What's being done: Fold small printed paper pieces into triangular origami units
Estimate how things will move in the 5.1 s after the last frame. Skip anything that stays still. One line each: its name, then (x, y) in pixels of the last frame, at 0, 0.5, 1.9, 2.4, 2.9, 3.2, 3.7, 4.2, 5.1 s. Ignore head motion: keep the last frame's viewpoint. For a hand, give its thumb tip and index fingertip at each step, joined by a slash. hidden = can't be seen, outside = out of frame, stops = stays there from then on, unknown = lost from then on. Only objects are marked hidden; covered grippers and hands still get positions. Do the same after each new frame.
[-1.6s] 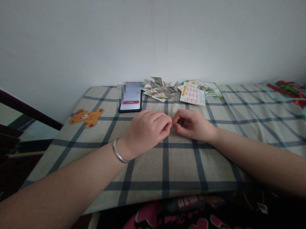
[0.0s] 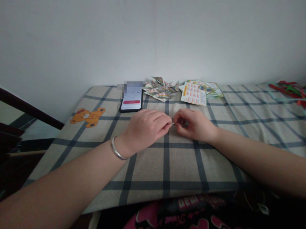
small folded printed paper: (173, 123) (169, 115) (169, 119) (171, 120) stops
left hand: (169, 123)/(167, 125) (162, 119)/(167, 112) (161, 116)/(159, 119) (164, 119)/(159, 123) (166, 122)/(163, 124) (167, 121)/(165, 123) (167, 123)/(163, 125) (167, 123)/(162, 126) (169, 123)/(166, 126)
right hand: (178, 126)/(176, 125) (180, 115)/(179, 114) (176, 123)/(173, 123) (177, 123)/(175, 121) (175, 124)/(174, 123) (176, 123)/(174, 123) (174, 125)/(174, 123) (174, 125)/(172, 124) (175, 123)/(175, 125)

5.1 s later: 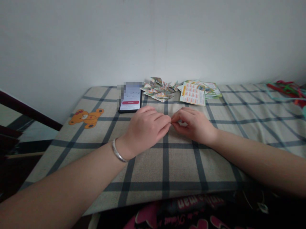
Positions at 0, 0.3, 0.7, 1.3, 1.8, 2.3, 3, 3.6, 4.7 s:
small folded printed paper: (171, 123) (171, 123) (171, 123) (172, 123) (171, 124) (172, 125) (171, 118) (167, 115) (167, 118)
left hand: (169, 123)/(165, 126) (169, 123)/(168, 123) (168, 123)/(167, 126) (168, 123)/(166, 127) (169, 123)/(167, 125) (169, 124)/(167, 127) (165, 118)/(167, 119) (159, 110)/(166, 108) (169, 123)/(173, 111)
right hand: (175, 124)/(174, 125) (173, 123)/(174, 125) (174, 126)/(173, 126) (177, 126)/(176, 126) (176, 127)/(174, 125) (175, 126)/(174, 125) (179, 121)/(179, 119) (179, 117)/(179, 115) (175, 117)/(174, 112)

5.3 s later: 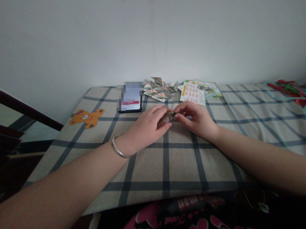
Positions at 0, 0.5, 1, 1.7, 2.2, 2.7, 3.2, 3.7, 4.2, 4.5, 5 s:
small folded printed paper: (166, 118) (166, 118) (170, 117) (171, 120) (169, 121) (170, 123) (168, 124) (168, 127) (168, 124) stops
left hand: (169, 124)/(172, 113) (167, 122)/(170, 111) (170, 123)/(172, 110) (167, 121)/(170, 111) (164, 120)/(168, 114) (164, 121)/(170, 116) (164, 122)/(169, 118) (162, 127)/(168, 124) (166, 125)/(166, 120) (167, 126)/(167, 122) (165, 128)/(167, 125)
right hand: (175, 117)/(175, 114) (177, 114)/(177, 114) (173, 120)/(175, 114) (176, 117)/(174, 117) (176, 119)/(174, 118) (176, 121)/(176, 120) (175, 121)/(172, 119) (175, 130)/(169, 130) (176, 123)/(174, 122) (174, 124)/(171, 121) (176, 129)/(172, 128)

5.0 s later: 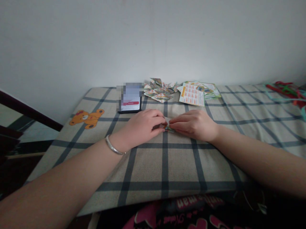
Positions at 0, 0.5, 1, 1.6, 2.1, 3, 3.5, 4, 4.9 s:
left hand: (164, 129)/(165, 125) (163, 126)/(165, 121) (167, 125)/(166, 120) (163, 125)/(166, 120) (161, 126)/(163, 125) (159, 128)/(160, 127) (157, 127)/(159, 128) (159, 128)/(160, 128) (160, 130)/(159, 128)
right hand: (174, 130)/(171, 129) (174, 126)/(172, 125) (170, 123)/(173, 122) (174, 124)/(171, 125) (173, 132)/(169, 130) (173, 134)/(168, 134) unknown

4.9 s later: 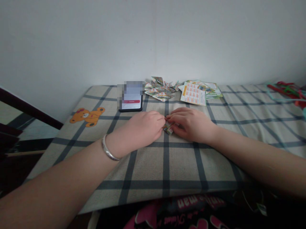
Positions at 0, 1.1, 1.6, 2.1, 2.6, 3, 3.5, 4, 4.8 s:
right hand: (172, 126)/(167, 123) (176, 129)/(174, 128) (174, 133)/(170, 131) (173, 130)/(174, 129) (172, 132)/(171, 130) (172, 129)/(172, 129) (177, 126)/(177, 127) stops

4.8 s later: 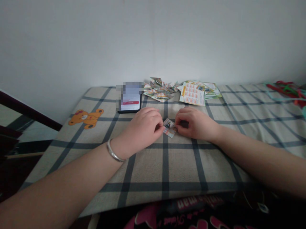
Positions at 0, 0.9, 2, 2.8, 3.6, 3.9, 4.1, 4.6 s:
left hand: (164, 127)/(161, 129) (164, 124)/(159, 130) (167, 132)/(164, 134) (165, 129)/(163, 127) (168, 130)/(168, 129) stops
right hand: (177, 127)/(177, 128) (172, 122)/(177, 123) (178, 129)/(178, 130) (173, 123)/(178, 125) (173, 123)/(177, 124) (176, 125)/(171, 125) (177, 128)/(173, 129) (178, 129)/(180, 130)

